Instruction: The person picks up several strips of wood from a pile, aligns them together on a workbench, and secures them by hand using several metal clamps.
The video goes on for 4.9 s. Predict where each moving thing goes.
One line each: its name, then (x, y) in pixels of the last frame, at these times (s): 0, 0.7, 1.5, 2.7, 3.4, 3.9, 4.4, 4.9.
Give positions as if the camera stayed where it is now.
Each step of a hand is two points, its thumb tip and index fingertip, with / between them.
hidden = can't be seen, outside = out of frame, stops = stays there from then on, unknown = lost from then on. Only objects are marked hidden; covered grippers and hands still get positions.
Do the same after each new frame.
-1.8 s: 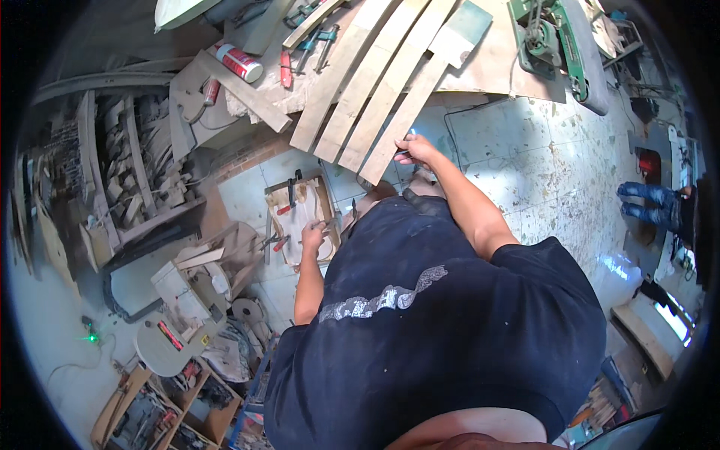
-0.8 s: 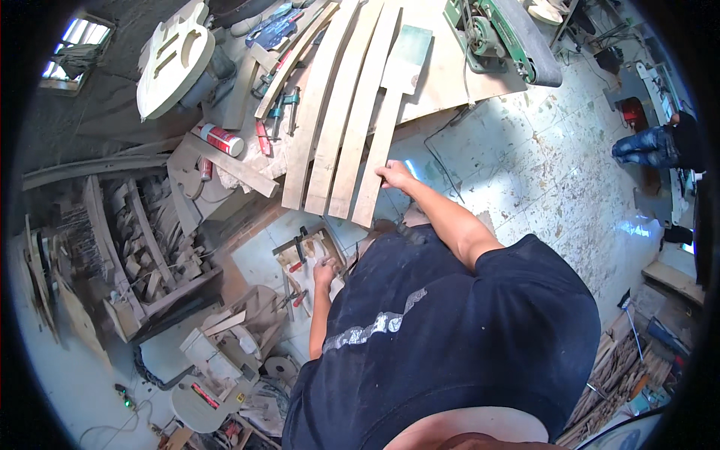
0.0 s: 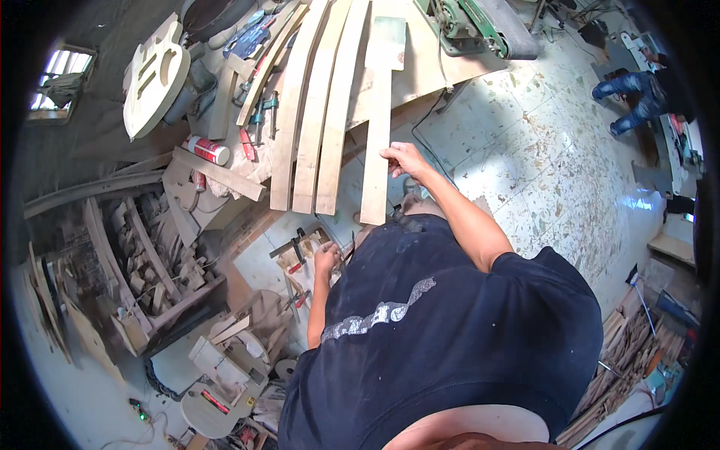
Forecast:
wooden guitar neck blank with green headstock: (380, 110) (424, 111) (379, 101) (376, 109) (380, 121) (382, 116) (378, 114) (372, 122)
left hand: (335, 243)/(333, 241) (345, 242)/(342, 238) (338, 250)/(338, 249) (341, 246)/(339, 246) (365, 245)/(361, 248) (380, 247)/(375, 251) (382, 254)/(380, 254) (341, 269)/(346, 263)
right hand: (383, 151)/(386, 159) (436, 122)/(420, 125) (380, 144)/(377, 155) (402, 82)/(402, 85) (391, 51)/(402, 57) (395, 45)/(402, 57) (393, 61)/(401, 69) (368, 106)/(375, 120)

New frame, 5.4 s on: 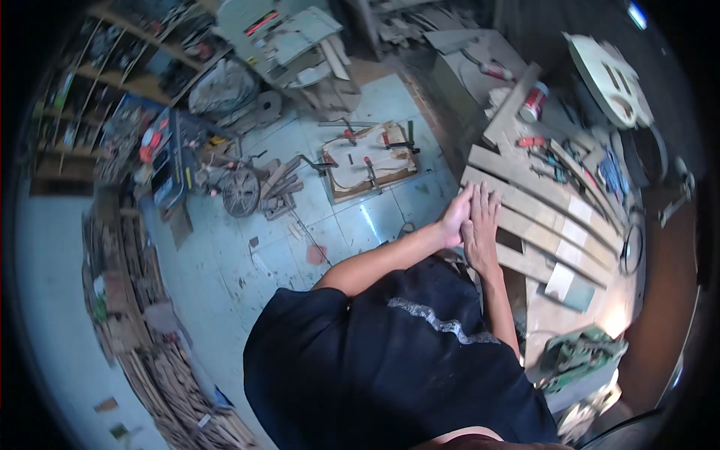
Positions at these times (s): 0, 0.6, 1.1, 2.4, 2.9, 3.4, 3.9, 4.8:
left hand: (470, 186)/(493, 192) (395, 228)/(398, 220) (350, 245)/(347, 238) (296, 259)/(288, 261) (288, 258)/(283, 262) (244, 271)/(242, 273) (195, 307)/(197, 305) (156, 271)/(157, 272)
right hand: (464, 220)/(476, 190) (401, 241)/(392, 213) unknown

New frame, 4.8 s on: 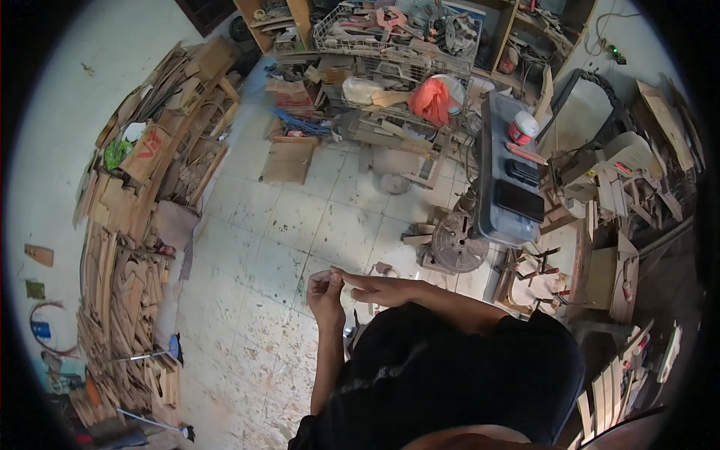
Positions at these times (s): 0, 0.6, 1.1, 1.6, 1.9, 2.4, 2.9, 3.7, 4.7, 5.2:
flat wooden headstock template: (389, 99) (389, 99) (389, 99) (392, 108) (389, 102) (345, 91) (323, 101) (326, 108) (316, 113) (301, 118)
red plastic bag: (432, 100) (432, 100) (432, 100) (432, 100) (432, 100) (432, 100) (432, 100) (426, 120) (415, 103) (415, 103)
left hand: (334, 274)/(333, 275) (311, 190)/(316, 194) (265, 150)/(268, 153) (288, 143)/(291, 148) (303, 128)/(306, 133) (352, 100)/(364, 111) (330, 107)/(341, 111) (330, 109)/(340, 112) (320, 111)/(328, 115) (303, 118)/(311, 120)
right hand: (352, 295)/(337, 271) (345, 185)/(341, 196) (383, 133)/(375, 142) (393, 116)/(388, 124) (392, 120)/(388, 125) (357, 124)/(355, 130) (406, 116)/(418, 129) (425, 134)/(432, 129) (396, 43)/(416, 36) (402, 29)/(399, 4)

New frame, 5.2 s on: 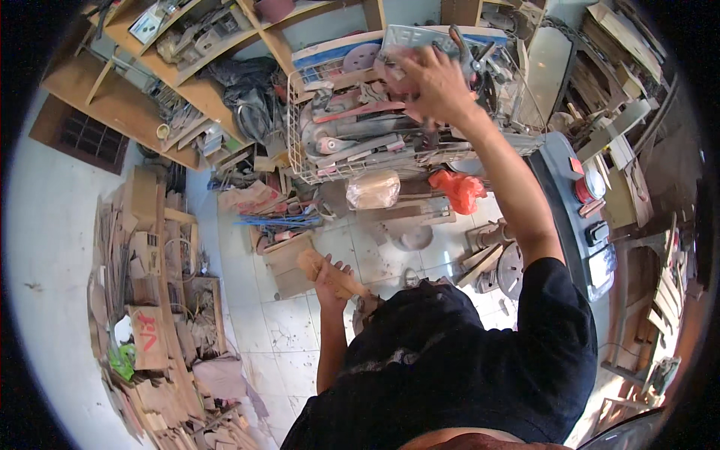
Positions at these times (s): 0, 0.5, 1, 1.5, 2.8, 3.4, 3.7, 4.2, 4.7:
flat wooden headstock template: (333, 276) (330, 276) (332, 274) (330, 278) (327, 281) (329, 283) (327, 285) (328, 297) (321, 289)
red corner clamp: (397, 74) (407, 60) stops
long flat blue-gray file: hidden (354, 127) (364, 117) (375, 65) hidden hidden (352, 124) (369, 121) (369, 121)
left hand: (325, 264)/(330, 255) (322, 265)/(328, 257) (323, 263)/(331, 254) (321, 268)/(327, 259) (317, 272)/(322, 262) (315, 275)/(322, 265) (316, 274)/(323, 265) (315, 289)/(323, 279) (313, 279)/(319, 271)
right hand: (413, 99)/(394, 58) (398, 137)/(362, 105) (407, 118)/(380, 95) (407, 86)/(391, 55) (362, 134)/(328, 113) (359, 105)/(337, 82) (385, 141)/(378, 134) (442, 203)/(447, 180) (455, 178)/(459, 180)

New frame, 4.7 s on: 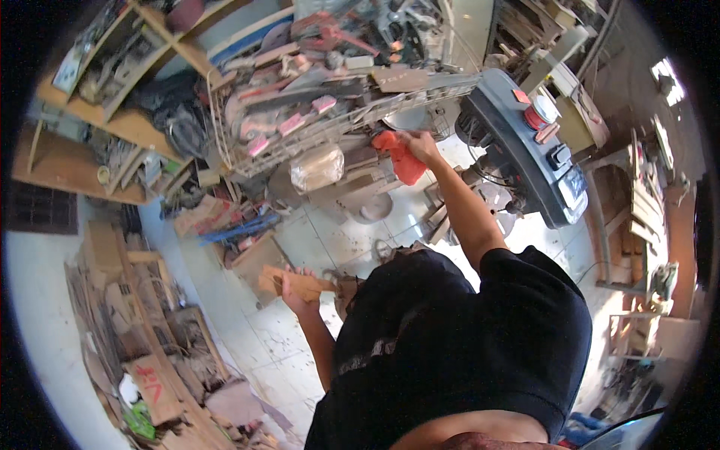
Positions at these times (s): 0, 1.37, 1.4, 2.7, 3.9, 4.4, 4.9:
flat wooden headstock template: (295, 283) (278, 283) (279, 283) (267, 283) (265, 284) (269, 281) (276, 276)
round metal pan: (407, 117) (347, 140) (348, 140) (388, 149) (369, 152) stops
pale rectangular wood block: hidden (414, 118) (414, 118) (414, 118) (404, 114) (438, 128) (426, 133)
left hand: (284, 276)/(287, 266) (270, 270)/(280, 263) (270, 270)/(280, 263) (264, 265)/(270, 263) (263, 267)/(268, 268) (269, 266)/(272, 267) (277, 261)/(281, 260)
right hand: (400, 136)/(405, 138) (363, 143)/(369, 148) (364, 145)/(369, 148) (402, 150)/(404, 153) (393, 116)/(397, 112) (429, 156)/(430, 143) (421, 166)/(425, 168)

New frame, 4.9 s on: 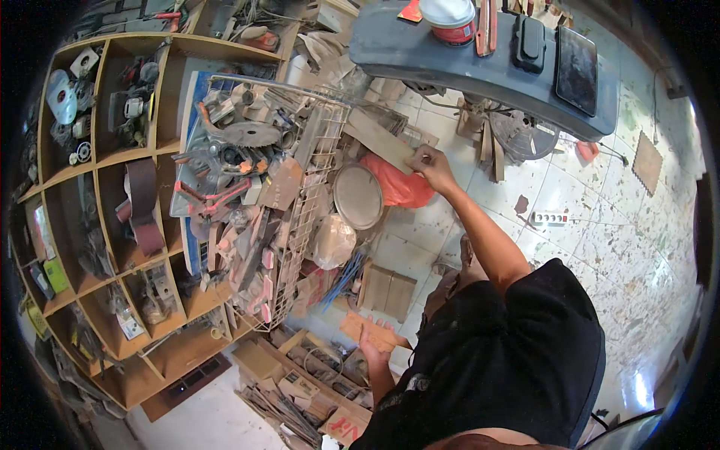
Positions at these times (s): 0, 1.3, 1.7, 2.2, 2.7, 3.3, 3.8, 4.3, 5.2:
flat wooden headstock template: (371, 334) (379, 307) (374, 320) (391, 335) (391, 326) (423, 304) (448, 241) (430, 210) (441, 209)
pale rectangular wood block: (380, 141) (533, 165) (387, 101) (370, 60) (388, 52) (388, 52) hidden hidden hidden
left hand: (363, 326)/(370, 317) (369, 299)/(376, 291) (362, 313)/(368, 304) (382, 335)/(383, 330) (380, 323)/(386, 312) (417, 299)/(426, 288) (439, 246)/(440, 239) (404, 223)/(404, 218) (355, 189)/(355, 183)
right hand: (410, 165)/(415, 161) (537, 202)/(543, 170) (416, 111)/(419, 98) (400, 77)/(415, 63) (467, 222)/(468, 220) (435, 309)/(436, 303) (453, 249)/(450, 244) (433, 216)/(431, 212) (444, 216)/(444, 214)

